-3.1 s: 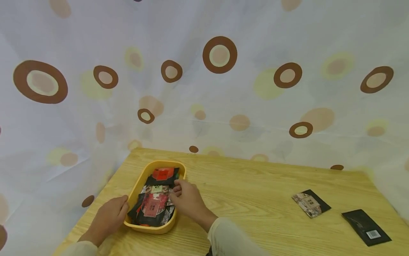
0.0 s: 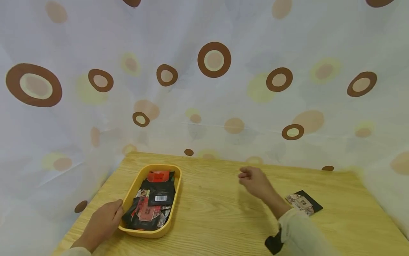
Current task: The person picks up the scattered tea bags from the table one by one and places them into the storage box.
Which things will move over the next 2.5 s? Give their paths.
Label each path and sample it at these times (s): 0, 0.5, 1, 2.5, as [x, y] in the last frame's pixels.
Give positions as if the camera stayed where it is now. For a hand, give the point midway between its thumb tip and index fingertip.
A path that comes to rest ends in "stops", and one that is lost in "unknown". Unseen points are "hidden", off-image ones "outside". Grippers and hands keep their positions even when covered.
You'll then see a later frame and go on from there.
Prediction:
beige patterned and black tea bag: [304, 203] hidden hidden [162, 180]

